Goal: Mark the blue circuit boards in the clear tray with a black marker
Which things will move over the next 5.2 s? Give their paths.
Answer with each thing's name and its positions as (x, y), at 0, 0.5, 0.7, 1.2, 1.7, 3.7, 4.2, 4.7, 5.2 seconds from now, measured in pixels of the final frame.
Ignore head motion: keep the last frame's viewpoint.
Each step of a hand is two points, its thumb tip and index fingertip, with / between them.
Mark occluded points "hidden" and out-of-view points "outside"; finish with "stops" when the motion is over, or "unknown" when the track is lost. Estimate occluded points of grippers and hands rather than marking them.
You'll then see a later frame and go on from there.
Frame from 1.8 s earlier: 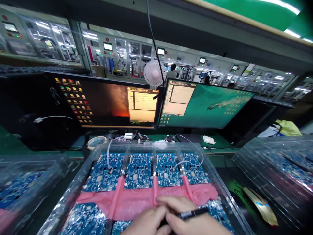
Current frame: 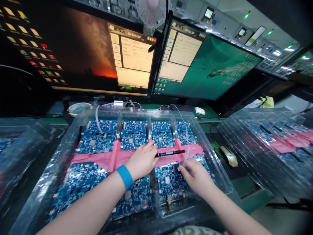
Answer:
black marker: (169, 153) (170, 154) (170, 154) (168, 155) (164, 155) (160, 204) (113, 145) (105, 148) (135, 152)
gold computer mouse: (229, 156) (229, 156) (229, 156) (229, 156) (226, 151) (268, 181) hidden hidden hidden
left hand: (158, 158)/(159, 151) (158, 158)/(159, 152) (158, 158)/(159, 152) (157, 159)/(159, 153) (154, 160)/(156, 156) (168, 211)/(153, 192) (102, 168)/(104, 168) (104, 171)/(107, 169) (109, 167)/(113, 161)
right hand: (181, 164)/(183, 170) (179, 169)/(182, 175) (179, 170)/(181, 175) (178, 174)/(180, 178) (224, 151)/(224, 153) outside/(168, 212) (102, 145)/(101, 149) (95, 148)/(94, 151) (123, 144)/(123, 153)

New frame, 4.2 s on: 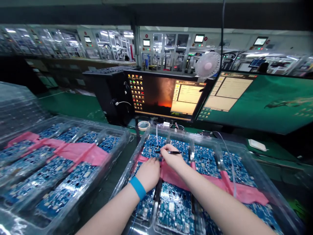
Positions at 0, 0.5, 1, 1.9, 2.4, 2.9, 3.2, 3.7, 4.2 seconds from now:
black marker: (169, 152) (161, 153) (190, 161) (198, 189) (214, 216) (225, 219) (227, 224) (225, 227) (229, 231)
black marker cap: hidden hidden (166, 163) (177, 184) (194, 200) (203, 200) (201, 201) (199, 202) (201, 203)
white programming cable: (156, 131) (156, 131) (156, 131) (156, 131) (157, 131) (157, 130) (157, 130) (158, 130) (162, 135)
left hand: (160, 167)/(159, 168) (160, 170)/(160, 170) (167, 167)/(168, 164) (181, 188)/(186, 191) (159, 144)/(158, 144) (159, 146)/(156, 145) (159, 146)/(156, 146) (159, 146)/(156, 144) (153, 168)/(149, 174)
right hand: (162, 150)/(160, 152) (155, 151)/(154, 153) (181, 152)/(179, 159) (185, 174)/(170, 170) (205, 210)/(191, 189) (213, 212)/(201, 194) (211, 212)/(198, 195) (209, 213)/(196, 197) (209, 213)/(198, 198)

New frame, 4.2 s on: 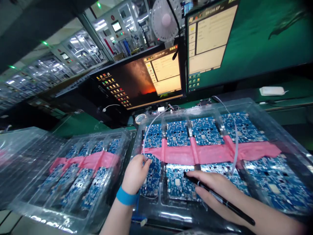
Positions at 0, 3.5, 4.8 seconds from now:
black marker: (218, 196) (225, 194) (261, 208)
black marker cap: (191, 178) (214, 191) hidden
white programming cable: (149, 125) (156, 137) (156, 137)
left hand: (149, 158)/(147, 164) (215, 188)/(208, 186) (211, 182)/(212, 181)

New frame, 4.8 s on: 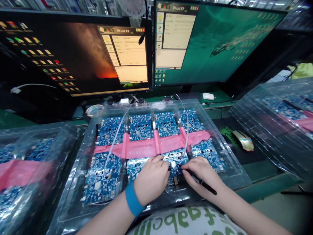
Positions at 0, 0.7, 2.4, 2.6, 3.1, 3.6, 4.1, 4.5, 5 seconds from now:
black marker: (200, 181) (196, 182) hidden hidden (185, 172) (186, 173) (180, 173) stops
white programming cable: (187, 121) (187, 121) (187, 121) (187, 121) (185, 119) (185, 120) (202, 115) stops

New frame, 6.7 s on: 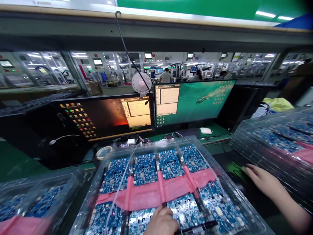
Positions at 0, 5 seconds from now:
right hand: (246, 169)/(246, 166) (199, 147)/(197, 139)

